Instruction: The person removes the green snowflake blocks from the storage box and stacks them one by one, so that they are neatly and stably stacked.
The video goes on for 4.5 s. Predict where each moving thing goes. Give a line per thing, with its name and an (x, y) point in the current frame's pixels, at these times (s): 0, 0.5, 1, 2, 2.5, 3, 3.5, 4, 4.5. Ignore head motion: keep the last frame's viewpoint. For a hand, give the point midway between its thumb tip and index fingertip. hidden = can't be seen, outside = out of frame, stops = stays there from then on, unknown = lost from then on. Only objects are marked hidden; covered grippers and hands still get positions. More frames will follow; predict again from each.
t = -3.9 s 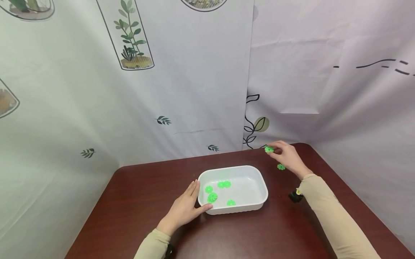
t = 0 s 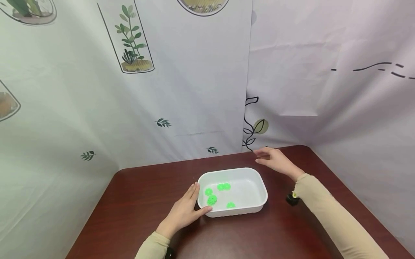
green snowflake block: (231, 206) (231, 206) (231, 206) (231, 206) (230, 205) (230, 204) (232, 199) (235, 195) (243, 177)
right hand: (253, 158) (234, 167) (227, 184) (227, 208) (228, 209) (228, 207) (231, 204) (233, 194) (241, 177)

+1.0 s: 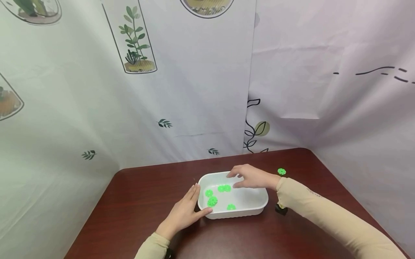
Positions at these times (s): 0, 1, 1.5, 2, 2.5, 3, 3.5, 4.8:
green snowflake block: (231, 207) (231, 207) (231, 207) (231, 206) (233, 201) (236, 197) (244, 179) (281, 159)
right hand: (228, 186) (228, 209) (229, 211) (228, 209) (231, 206) (234, 196) (242, 179) (282, 158)

